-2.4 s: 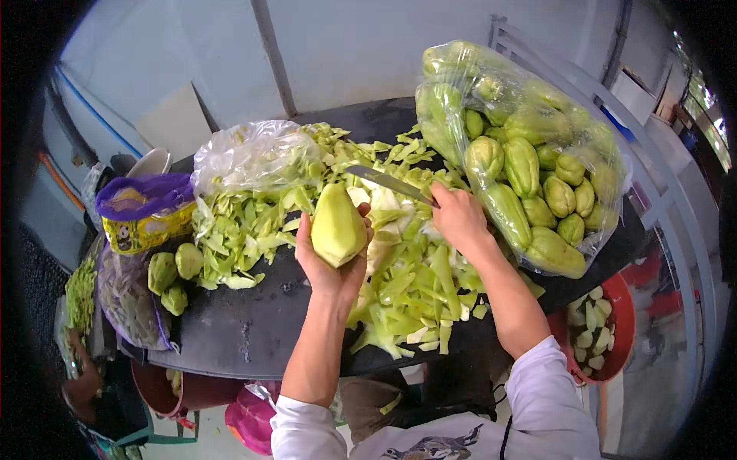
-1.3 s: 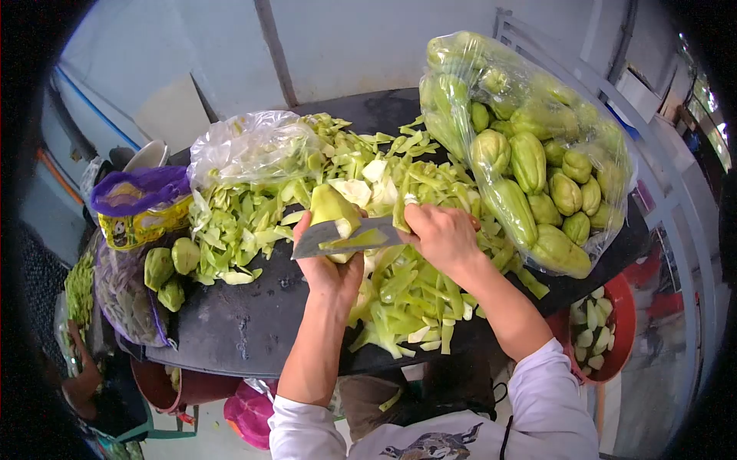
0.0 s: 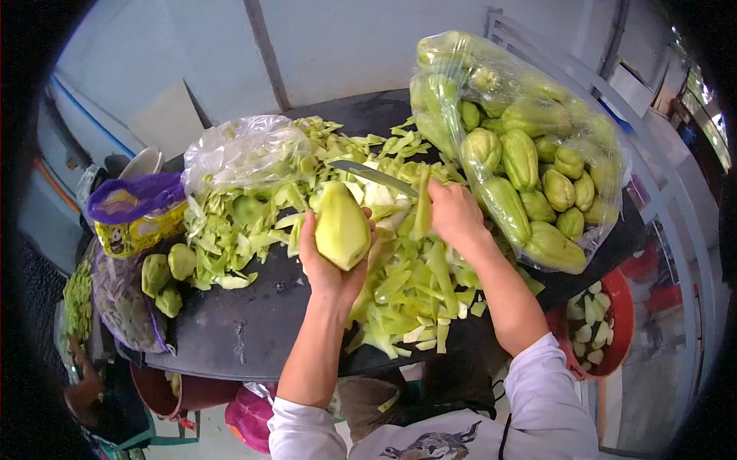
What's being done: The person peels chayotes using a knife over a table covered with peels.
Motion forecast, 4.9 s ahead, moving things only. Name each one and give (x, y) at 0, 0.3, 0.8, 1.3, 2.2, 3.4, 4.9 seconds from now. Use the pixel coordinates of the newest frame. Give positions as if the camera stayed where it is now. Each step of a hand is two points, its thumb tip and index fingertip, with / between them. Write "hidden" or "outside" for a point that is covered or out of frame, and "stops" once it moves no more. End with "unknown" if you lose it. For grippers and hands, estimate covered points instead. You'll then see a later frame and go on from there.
large knife with red handle: (386, 181) (362, 216) (345, 247) (368, 217) (343, 249) (349, 249) (349, 243)
left hand: (309, 215)/(346, 198) (304, 217)/(333, 204) (313, 216)/(341, 205) (313, 218)/(348, 206) (309, 215)/(341, 204) (318, 221)/(352, 213) (312, 219)/(341, 202)
right hand: (432, 201)/(432, 195) (409, 214)/(418, 211) (393, 228)/(403, 225) (409, 216)/(422, 212) (392, 230)/(406, 227) (398, 231)/(415, 225) (399, 231)/(412, 225)

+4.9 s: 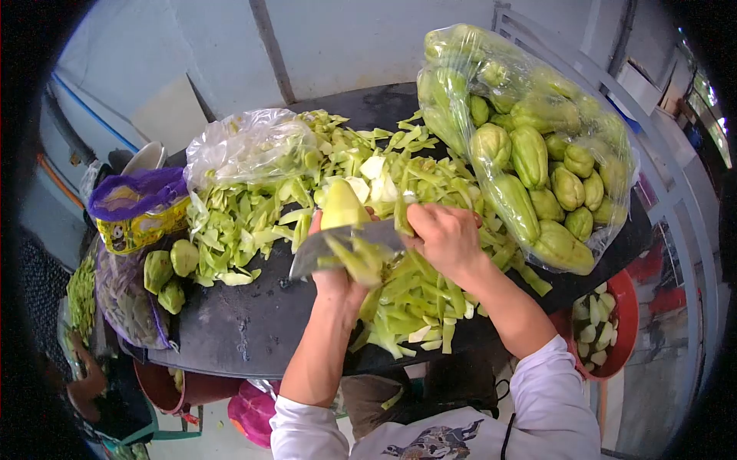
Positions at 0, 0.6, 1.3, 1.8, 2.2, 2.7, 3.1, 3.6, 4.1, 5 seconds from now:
large knife with red handle: (355, 242) (373, 207) (398, 181) (395, 186) (396, 184) (411, 171) (425, 168) (442, 161) (432, 141) (387, 176)
peeled chayote: (344, 214) (356, 233) (337, 219) (326, 219) (321, 222) (342, 217) (348, 219) (342, 220) (346, 193) (340, 208)
left hand: (316, 216)/(347, 199) (316, 217)/(349, 202) (305, 208)/(336, 194) (293, 211)/(335, 185) (286, 215)/(325, 185) (344, 210)/(318, 191) (410, 230)/(452, 184) (344, 189)/(328, 150) (324, 174)/(340, 164) (302, 196)/(314, 188)
right hand: (406, 229)/(420, 223) (424, 209)/(432, 203) (436, 206)/(437, 190) (436, 209)/(440, 196) (437, 208)/(443, 196) (448, 209)/(457, 193) (457, 209)/(469, 194) (471, 199)/(482, 187) (460, 196)/(460, 179) (397, 230)/(405, 219)

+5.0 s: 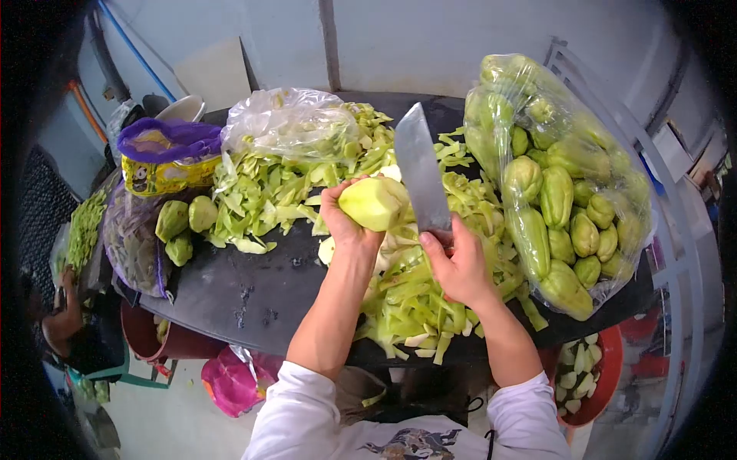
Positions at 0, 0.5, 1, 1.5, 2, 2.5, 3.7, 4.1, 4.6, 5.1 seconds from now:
large knife with red handle: (425, 184) (409, 188) (439, 183) (500, 180) (447, 180) (457, 182) (423, 179) (425, 175) (416, 175) (442, 162)
peeled chayote: (373, 204) (374, 207) (398, 206) (395, 206) (401, 210) (406, 211) (404, 222) (410, 221) (409, 218) (422, 211)
left hand: (339, 183)/(352, 178) (340, 188)/(351, 186) (364, 194)/(386, 179) (348, 203)/(376, 178) (365, 204)/(386, 183) (369, 206)/(391, 183) (408, 252)/(403, 198) (419, 245)/(409, 201) (418, 231)/(406, 203) (425, 227)/(418, 189)
right hand: (423, 237)/(432, 228) (418, 242)/(430, 238) (453, 242)/(463, 229) (469, 238)/(473, 228) (452, 243)/(461, 225) (450, 241)/(459, 227) (437, 250)/(452, 229) (430, 250)/(441, 227) (424, 250)/(431, 223) (423, 240)/(438, 219)

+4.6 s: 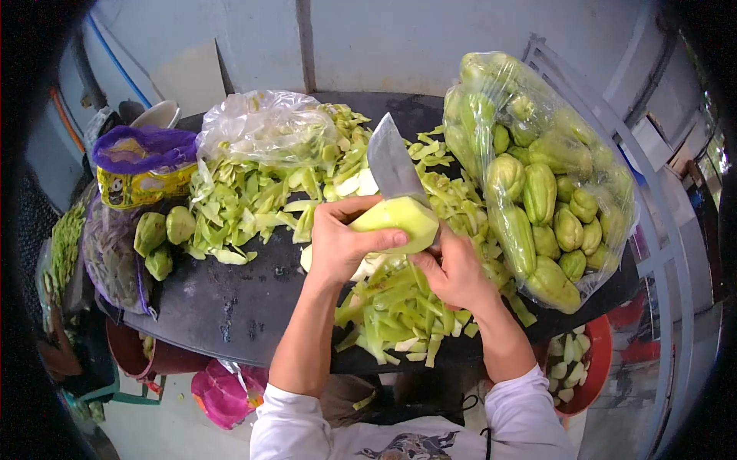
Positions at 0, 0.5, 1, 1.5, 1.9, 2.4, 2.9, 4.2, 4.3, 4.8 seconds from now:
large knife with red handle: (400, 178) (427, 165) (415, 163) (405, 163) (380, 188) (397, 168) (384, 184) (441, 191) (423, 185) (399, 196)
peeled chayote: (396, 224) (411, 217) (413, 214) (414, 211) (412, 218) (416, 211) (410, 208) (382, 214) (373, 211) (343, 204)
left hand: (405, 237)/(390, 207) (413, 233)/(403, 193) (413, 222)/(402, 193) (422, 224)/(410, 194) (412, 224)/(402, 200) (347, 203)/(400, 189) (331, 211)/(392, 187) (346, 187)/(386, 182) (328, 189)/(373, 178) (298, 183)/(340, 167)
right hand: (411, 255)/(416, 227) (410, 246)/(423, 222) (411, 243)/(425, 228) (415, 237)/(420, 243) (413, 241)/(417, 246) (386, 267)/(411, 231) (387, 257)/(408, 237) (417, 234)/(428, 212) (411, 237)/(417, 224) (406, 243)/(421, 229)

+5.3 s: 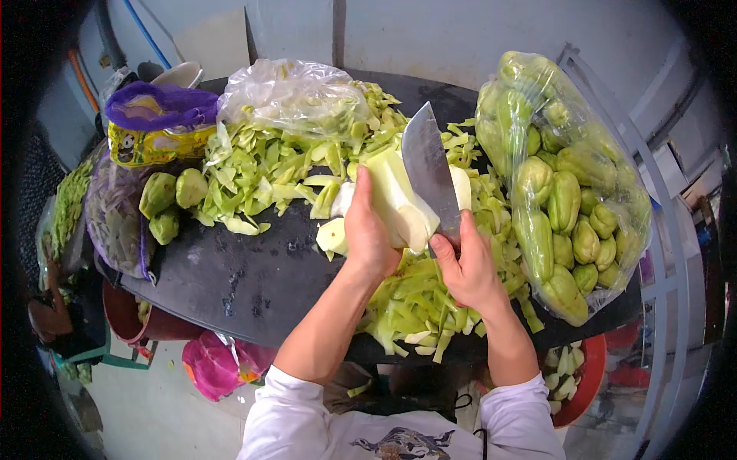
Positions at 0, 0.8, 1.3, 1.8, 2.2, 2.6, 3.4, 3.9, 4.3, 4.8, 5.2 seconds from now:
large knife with red handle: (432, 178) (425, 183) (424, 180) (424, 180) (422, 178) (449, 170) (351, 238) (354, 219) (352, 210) (355, 205) (365, 197)
peeled chayote: (397, 200) (400, 208) (401, 206) (407, 211) (404, 210) (371, 193) (318, 188) (362, 196) (372, 194) (374, 193) (382, 190)
left hand: (355, 167)/(393, 159) (371, 166)/(406, 169) (365, 162)/(396, 167) (370, 171)/(396, 177) (372, 166)/(414, 165) (323, 171)/(372, 159) (259, 187)/(313, 159) (306, 192)/(359, 170) (323, 187)/(369, 169) (326, 190)/(369, 165) (336, 179)/(377, 162)
right hand: (433, 238)/(447, 225) (428, 241)/(439, 234) (424, 241)/(432, 233) (424, 243)/(432, 229) (425, 240)/(435, 233) (440, 233)/(452, 221) (405, 267)/(407, 252) (409, 262)/(409, 245) (407, 255)/(409, 237) (405, 258)/(409, 239) (408, 252)/(411, 235)

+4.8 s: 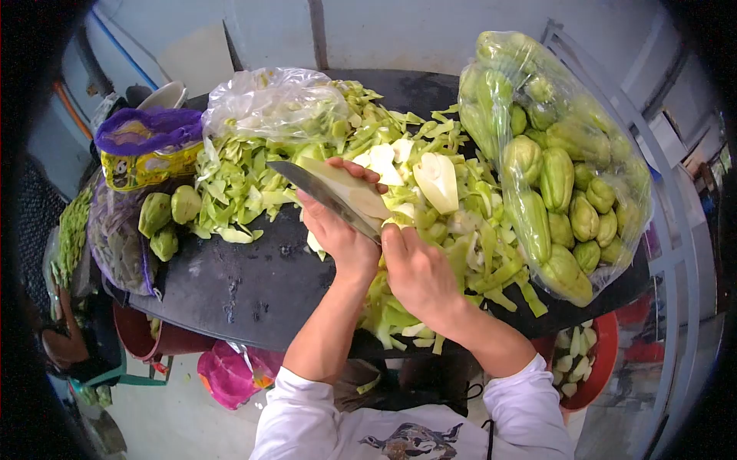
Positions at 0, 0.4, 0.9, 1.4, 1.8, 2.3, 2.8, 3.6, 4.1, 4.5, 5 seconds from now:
large knife with red handle: (334, 204) (343, 195) (374, 179) (402, 173) (399, 186) (399, 185) (393, 195) (393, 162) (420, 159) (463, 157) (481, 154)
peeled chayote: (346, 190) (355, 186) (361, 184) (362, 181) (332, 172) (320, 173) (319, 173) (369, 192) (346, 176) (349, 179) (390, 191)
left hand: (297, 192)/(340, 163) (308, 181)/(348, 160) (367, 178)/(344, 139) (343, 163)/(342, 133) (290, 162)/(330, 143) (275, 164)/(311, 132) (275, 165)/(311, 134) (335, 176)/(371, 162) (309, 160)/(341, 148) (314, 165)/(349, 145) (367, 172)/(375, 154)
right hand: (389, 251)/(390, 232) (392, 245)/(393, 228) (412, 242)/(413, 221) (422, 235)/(427, 218) (418, 227)/(421, 228) (413, 229)/(419, 233) (412, 234)/(416, 237) (397, 235)/(392, 235) (423, 220)/(415, 220) (441, 199)/(458, 189) (413, 235)/(459, 183)

